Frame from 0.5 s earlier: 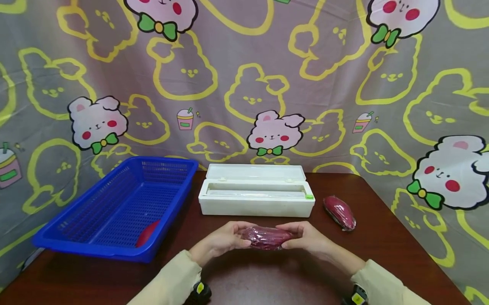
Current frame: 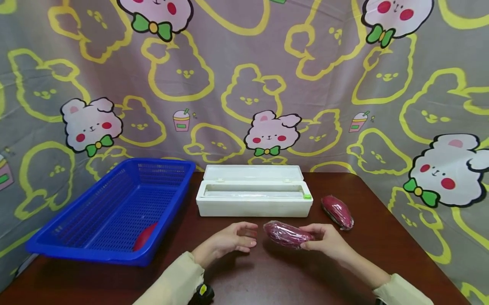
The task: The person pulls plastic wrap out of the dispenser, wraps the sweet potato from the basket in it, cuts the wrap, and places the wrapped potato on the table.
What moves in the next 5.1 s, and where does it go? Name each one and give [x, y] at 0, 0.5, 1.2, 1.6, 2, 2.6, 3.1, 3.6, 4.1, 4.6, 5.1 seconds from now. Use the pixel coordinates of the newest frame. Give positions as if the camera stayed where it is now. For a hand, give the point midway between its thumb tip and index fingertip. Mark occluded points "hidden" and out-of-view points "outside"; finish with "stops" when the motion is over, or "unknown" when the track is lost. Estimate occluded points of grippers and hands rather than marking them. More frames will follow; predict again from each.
wrapped purple sweet potato: [287, 235] [323, 226] [321, 217] stops
left hand: [256, 236] [259, 239] [259, 241] [260, 242] [261, 243] [224, 198] [214, 192] [216, 197] [217, 195] [215, 192] [216, 186]
right hand: [301, 238] [333, 237] [327, 228] [324, 224] [323, 223] [313, 208] [290, 195] [291, 197] [292, 190] [287, 188] [288, 183]

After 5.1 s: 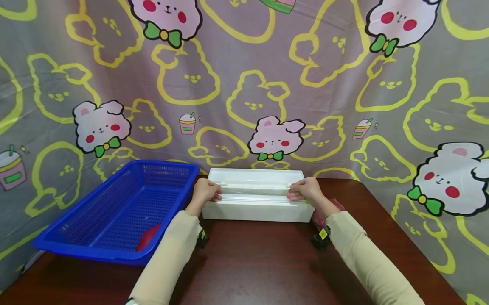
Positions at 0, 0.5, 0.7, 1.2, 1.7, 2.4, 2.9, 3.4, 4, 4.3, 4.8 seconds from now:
clear plastic wrap sheet: [256, 196] [256, 194] [257, 194] [257, 193] [256, 192] [256, 188] [257, 186] [257, 183] [258, 181] [258, 180] [259, 177]
left hand: [220, 188] [219, 187] [219, 186] [219, 184] [219, 181] [220, 176] [220, 171] [219, 167] [217, 162] stops
right hand: [290, 187] [291, 185] [291, 184] [293, 181] [293, 180] [294, 175] [295, 171] [296, 167] [301, 163] stops

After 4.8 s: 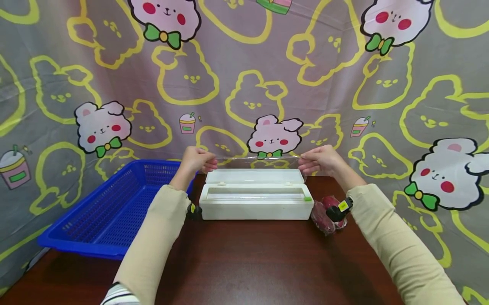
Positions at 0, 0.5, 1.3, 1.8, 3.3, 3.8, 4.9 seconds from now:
clear plastic wrap sheet: [258, 175] [258, 173] [258, 169] [258, 165] [258, 157] [258, 156] [264, 187]
left hand: [214, 157] [215, 153] [214, 144] [214, 138] [213, 120] [213, 119] [207, 180]
right hand: [300, 157] [301, 153] [305, 145] [305, 138] [310, 122] [314, 120] [338, 181]

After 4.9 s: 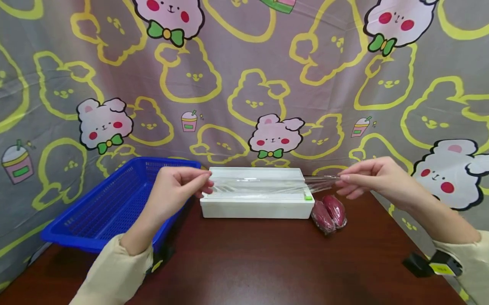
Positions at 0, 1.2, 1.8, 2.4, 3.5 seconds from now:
clear plastic wrap sheet: [267, 186] [262, 255] stops
left hand: [211, 177] [209, 285] [210, 286] [208, 285] [153, 204]
right hand: [341, 180] [320, 278] [313, 281] stops

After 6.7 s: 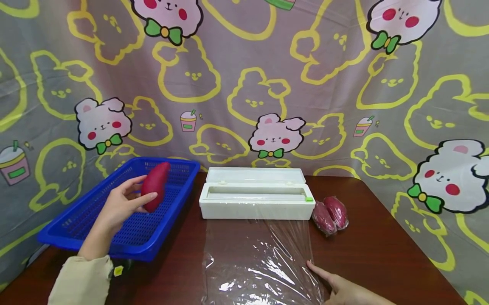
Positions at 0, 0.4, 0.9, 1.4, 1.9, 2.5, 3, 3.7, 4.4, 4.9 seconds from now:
red sweet potato: [155, 186] [195, 192] [242, 223] [264, 258] [265, 267] [264, 267] [264, 267] [264, 267] [265, 259] [267, 262]
clear plastic wrap sheet: [260, 261] [260, 260] [260, 261] [263, 240] [264, 246] [263, 248] [263, 250] [262, 246] stops
left hand: [149, 185] [190, 190] [238, 222] [260, 255] [261, 264] [252, 255] [216, 304] outside [215, 294] [213, 293]
right hand: [311, 285] [312, 285] [311, 285] [311, 286] [313, 287] [314, 281] [316, 279] [320, 293] [318, 282] [324, 288]

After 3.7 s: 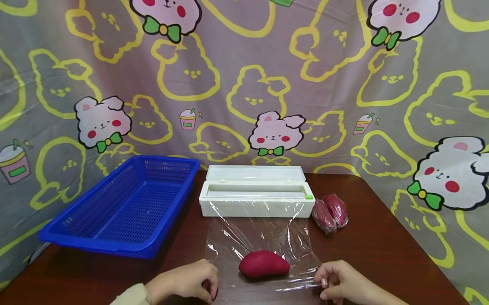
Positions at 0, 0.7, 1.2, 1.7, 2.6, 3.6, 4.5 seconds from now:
red sweet potato: [264, 264] [265, 256] [266, 260] [267, 268] [266, 248] [264, 242] [262, 221]
clear plastic wrap sheet: [262, 244] [261, 238] [261, 241] [263, 242] [263, 231] [261, 226] [262, 214]
left hand: [211, 303] [215, 291] [213, 290] [213, 281] [226, 259] [227, 247] [234, 217]
right hand: [319, 290] [317, 279] [323, 285] [322, 283] [301, 256] [295, 245] [291, 223]

